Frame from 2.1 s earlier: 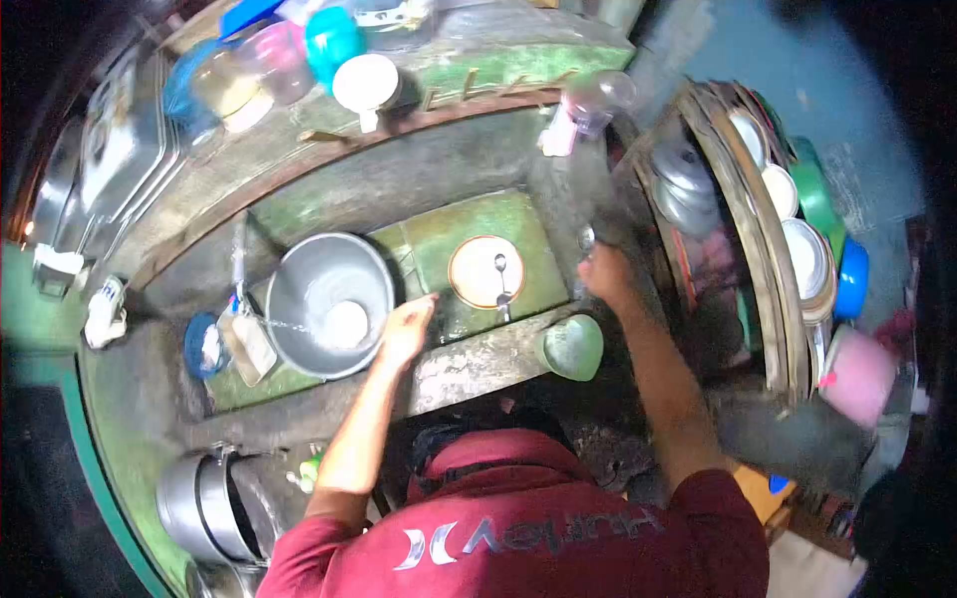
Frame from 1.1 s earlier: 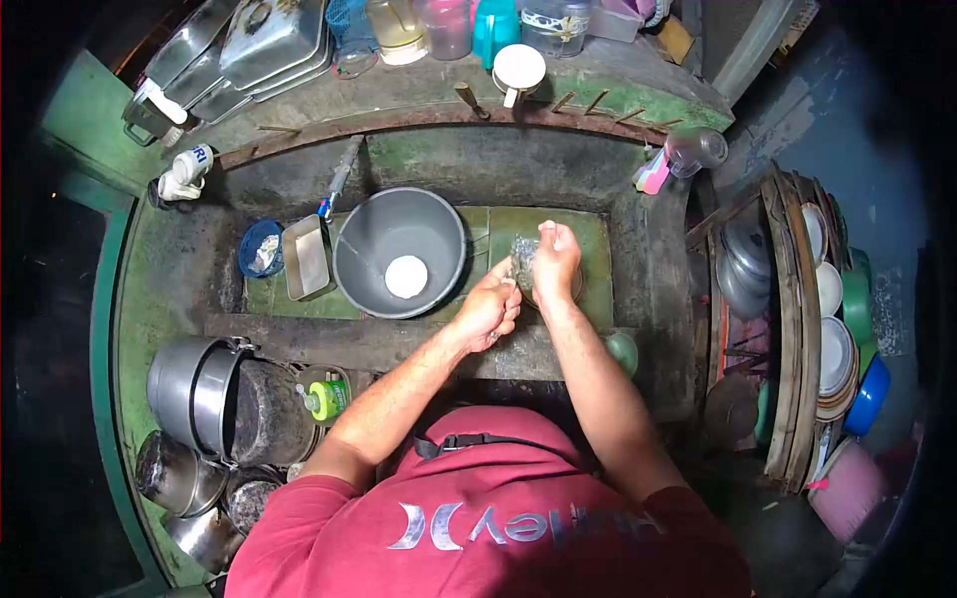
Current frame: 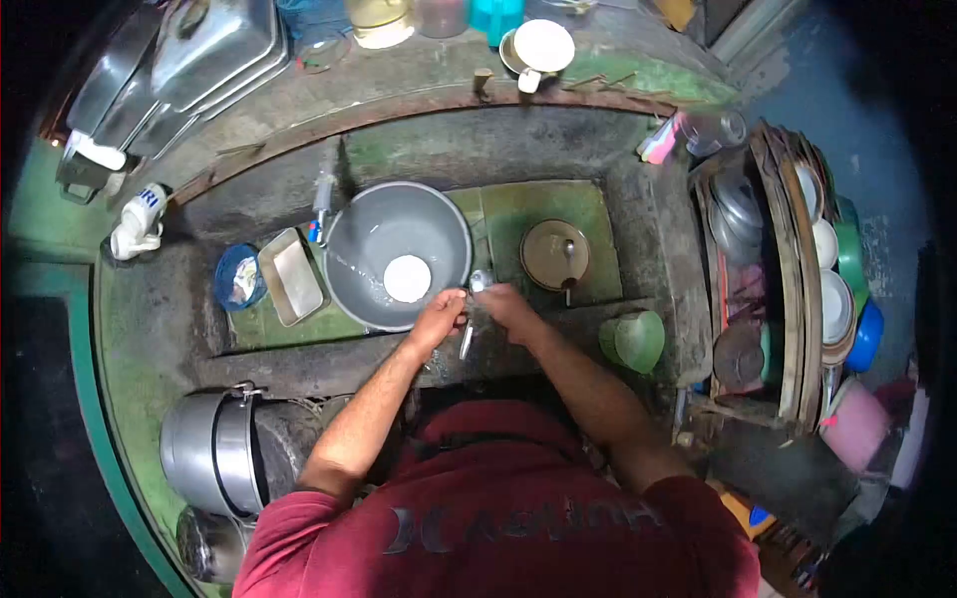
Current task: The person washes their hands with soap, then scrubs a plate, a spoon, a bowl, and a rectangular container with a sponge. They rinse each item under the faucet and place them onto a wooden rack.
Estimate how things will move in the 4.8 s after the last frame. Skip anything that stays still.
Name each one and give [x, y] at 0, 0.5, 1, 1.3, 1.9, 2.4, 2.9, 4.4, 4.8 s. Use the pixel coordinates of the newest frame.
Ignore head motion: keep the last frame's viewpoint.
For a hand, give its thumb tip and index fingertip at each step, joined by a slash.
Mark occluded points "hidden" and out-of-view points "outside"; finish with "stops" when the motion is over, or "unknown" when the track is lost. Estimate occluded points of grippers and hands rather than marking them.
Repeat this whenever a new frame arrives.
metal spoon: [471, 311] [415, 299] [403, 308] [412, 290] stops
metal spoon: [568, 269] [568, 269] [570, 263] [543, 279] [521, 255] [520, 249] [527, 248] [511, 257] [519, 254]
soapy green scouring sponge: [486, 300] [499, 298] [571, 274] [568, 250] [526, 219] [538, 214] [536, 211] [527, 231] [527, 230]
left hand: [458, 291]/[467, 298] [411, 284]/[416, 282] [406, 310]/[397, 302] [532, 274]/[526, 254] [525, 265]/[536, 247] [518, 259]/[521, 235] [526, 264]/[526, 242] [526, 259]/[531, 267] [524, 253]/[533, 262]
right hand: [474, 295]/[466, 304] [497, 313]/[502, 310] [565, 279]/[569, 278] [561, 250]/[563, 251] [520, 197]/[528, 206] [537, 202]/[543, 197] [524, 210]/[532, 197] [527, 219]/[535, 215] [523, 210]/[538, 212]

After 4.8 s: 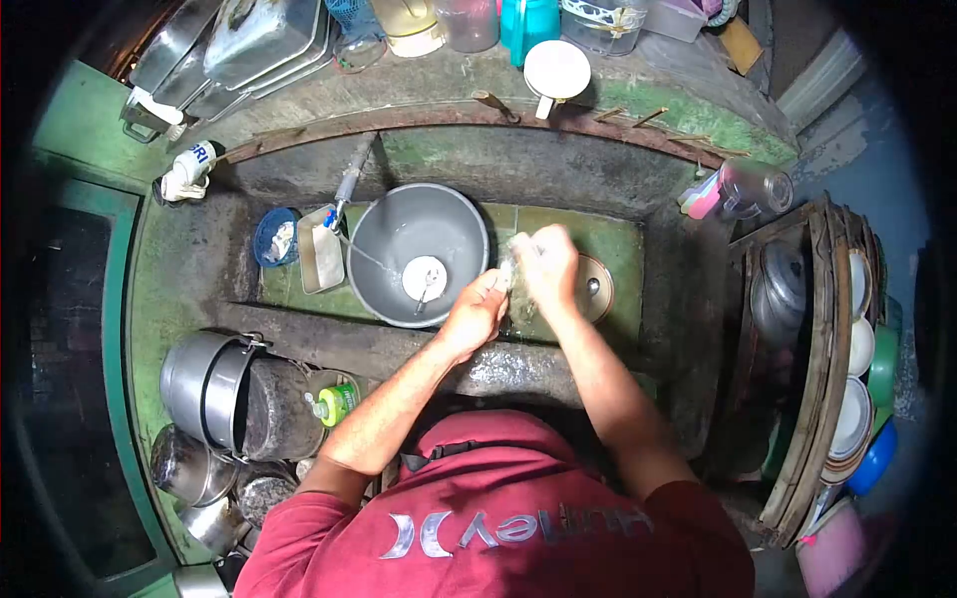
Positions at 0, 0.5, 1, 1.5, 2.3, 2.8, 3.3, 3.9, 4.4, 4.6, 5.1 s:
metal spoon: [502, 284] [487, 281] [509, 293] [498, 311] [413, 304] [417, 290] stops
metal spoon: [589, 299] [589, 299] [589, 299] [589, 299] [586, 307] [528, 288] [455, 295] [484, 328] [481, 308] [500, 310] [464, 307]
soapy green scouring sponge: [517, 262] [513, 254] [525, 257] [497, 287] [582, 318] [534, 296] [510, 276] [512, 254] [523, 273] [519, 284] [457, 288]
left hand: [506, 284]/[513, 295] [489, 275]/[501, 285] [502, 306]/[515, 285] [477, 280]/[486, 294] [416, 300]/[422, 296] [468, 281]/[473, 279] [469, 279]/[482, 276] [496, 323]/[513, 292] [480, 306]/[501, 288] [477, 345]/[498, 338] [433, 302]/[443, 312]
right hand: [518, 240]/[533, 246] [511, 256]/[519, 229] [523, 237]/[531, 234] [492, 288]/[486, 290] [571, 317]/[580, 314] [524, 302]/[524, 299] [508, 255]/[508, 254] [489, 259]/[507, 248] [534, 242]/[514, 248] [527, 260]/[510, 252] [444, 285]/[442, 287]

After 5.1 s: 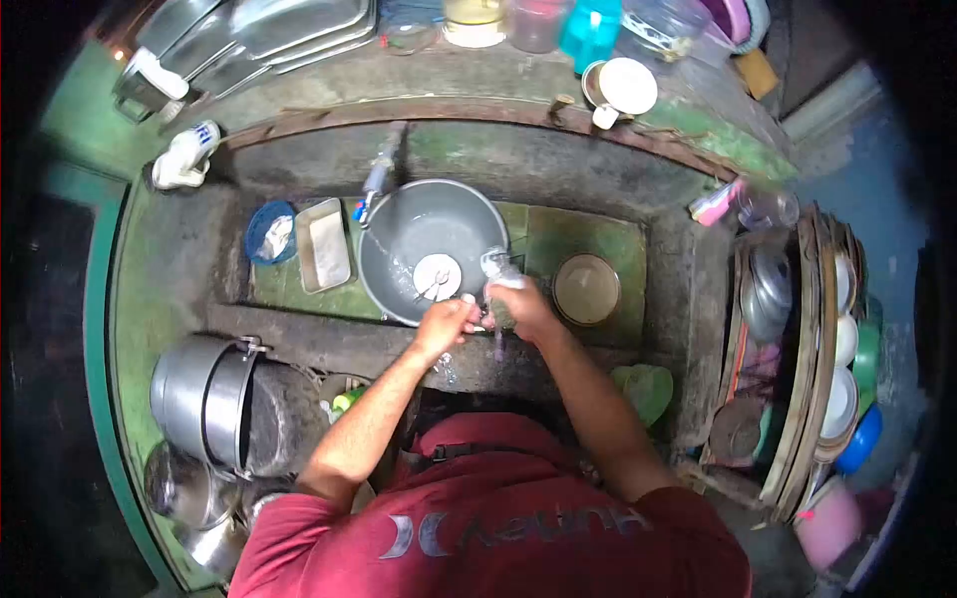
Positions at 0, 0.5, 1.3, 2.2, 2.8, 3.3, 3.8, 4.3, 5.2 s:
metal spoon: [496, 306] [430, 297] [424, 291] stops
cream plate with orange rim: [586, 289] [586, 289] [583, 284] [404, 255] [385, 232] [392, 235] [534, 280] [499, 263] [442, 233]
soapy green scouring sponge: [501, 287] [525, 316] [622, 284] [473, 232] [581, 343] [582, 357] [575, 293] [600, 288] [602, 332]
left hand: [472, 301]/[479, 312] [425, 274]/[435, 273] [459, 295]/[459, 283] [373, 266]/[376, 251] [358, 254]/[359, 238] [373, 256]/[372, 242] [513, 269]/[512, 251] [461, 259]/[459, 237] [424, 251]/[424, 223]
right hand: [488, 285]/[484, 286] [517, 330]/[521, 330] [608, 286]/[618, 282] [456, 233]/[460, 233] [574, 326]/[575, 326] [573, 337]/[574, 335] [574, 291]/[593, 266] [593, 282]/[598, 277] [617, 319]/[612, 314]

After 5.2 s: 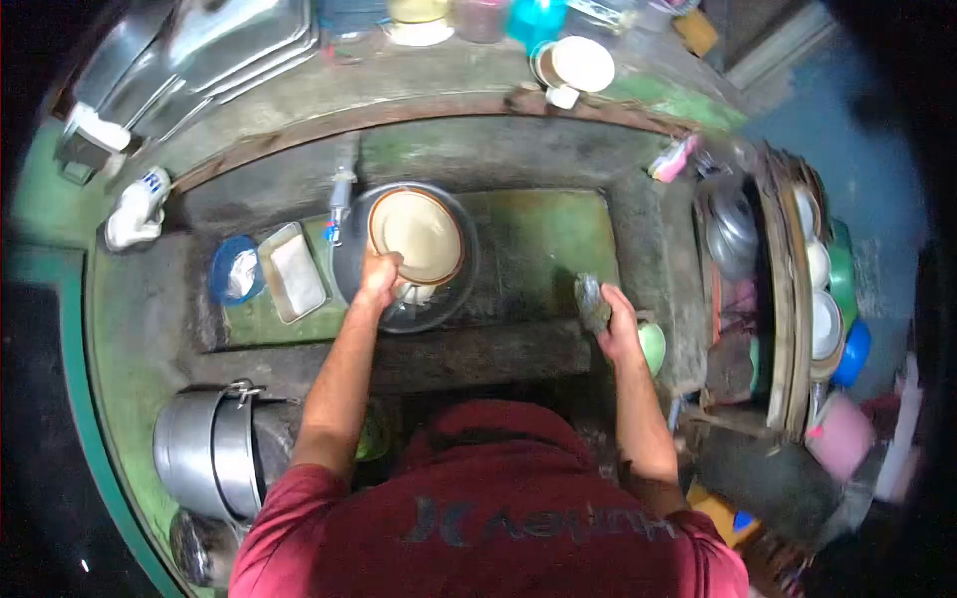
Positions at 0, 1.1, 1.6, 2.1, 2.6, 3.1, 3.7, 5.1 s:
cream plate with orange rim: [414, 236] [586, 274] [557, 277] [566, 268] [569, 275] [597, 259] [576, 294] [576, 245]
soapy green scouring sponge: [591, 302] [575, 295] [570, 270] [546, 269] [559, 266] [581, 261] [608, 256] [588, 290]
left hand: [401, 258]/[395, 230] [534, 265]/[546, 266] [506, 268]/[516, 260] [509, 263]/[518, 247] [518, 267]/[524, 251] [580, 320]/[602, 278] [571, 276]/[574, 271] [524, 261]/[550, 244]
right hand: [602, 287]/[597, 283] [569, 308]/[567, 281] [562, 279]/[561, 248] [534, 293]/[528, 258] [538, 290]/[531, 254] [616, 249]/[600, 239] [596, 259]/[591, 246] [576, 301]/[581, 295]

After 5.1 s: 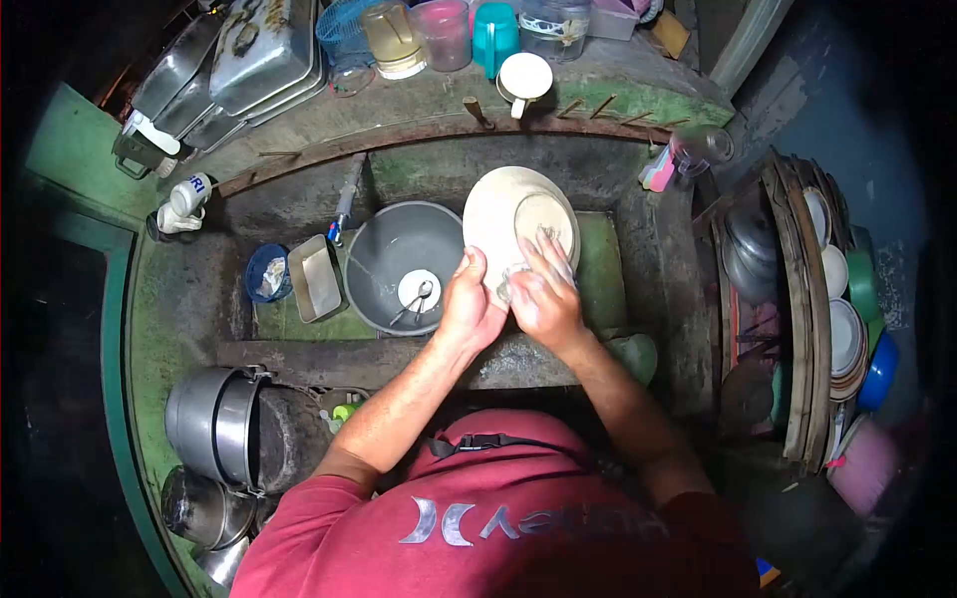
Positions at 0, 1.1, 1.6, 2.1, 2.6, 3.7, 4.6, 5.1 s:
cream plate with orange rim: [520, 235] [531, 260] [532, 268] [545, 258] [539, 290] [394, 273] [413, 288] [413, 288]
soapy green scouring sponge: [526, 274] [534, 262] [554, 232] [558, 290] [579, 346] [552, 344] [514, 338] [539, 359]
rectangular metal pan: [316, 278] [316, 278] [316, 278] [316, 278] [316, 278] [316, 278] [309, 277] [298, 266]
left hand: [467, 248]/[498, 236] [482, 260]/[499, 249] [505, 279]/[514, 276] [525, 298]/[533, 285] [508, 333]/[497, 288] [387, 287]/[386, 282] [327, 304]/[334, 307] [294, 310]/[294, 307]
right hand: [516, 284]/[518, 277] [531, 259]/[534, 259] [553, 223]/[557, 219] [589, 261]/[563, 258] [569, 331]/[566, 316] [545, 324]/[539, 323] [504, 319]/[502, 320] [532, 343]/[530, 341]

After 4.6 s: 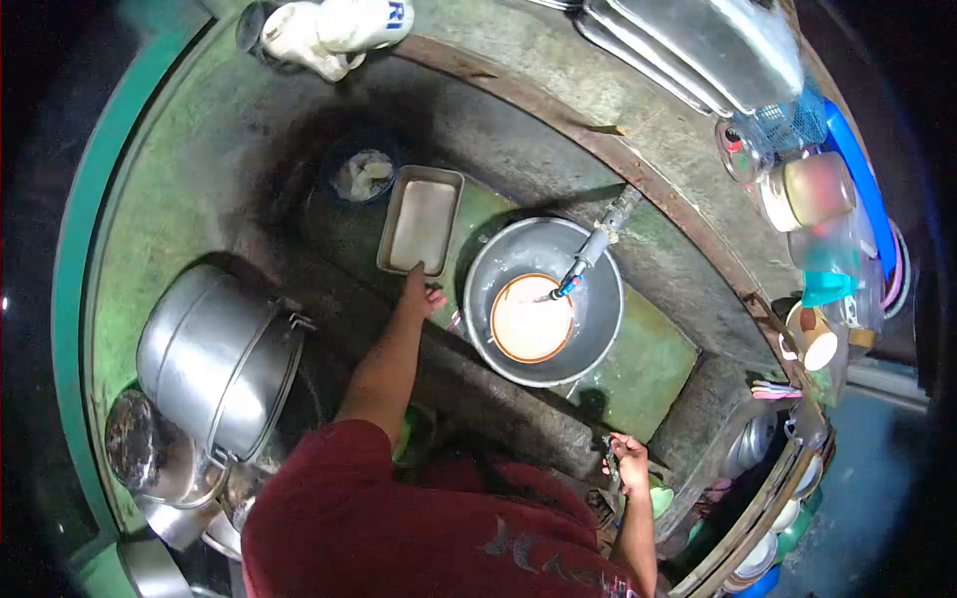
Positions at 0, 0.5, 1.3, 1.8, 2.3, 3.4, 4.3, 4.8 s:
soapy green scouring sponge: [613, 462] [611, 479] [635, 489] [640, 508] [658, 507] [691, 483] [695, 478] [682, 484]
rectangular metal pan: [420, 221] [420, 205] [527, 298] [580, 287] [651, 387] [715, 468] [722, 442] [731, 457]
left hand: [424, 268]/[427, 273] [385, 259]/[383, 249] [462, 333]/[466, 334] [520, 325]/[526, 321] [615, 407]/[631, 359] [667, 482]/[703, 448] [677, 479]/[692, 437] [677, 484]/[696, 447]
right hand: [615, 441]/[610, 436] [615, 464]/[612, 458] [635, 479]/[632, 473] [648, 498]/[644, 491] [664, 508]/[665, 500] [680, 489]/[682, 481] [677, 491]/[689, 480] [663, 499]/[669, 491]

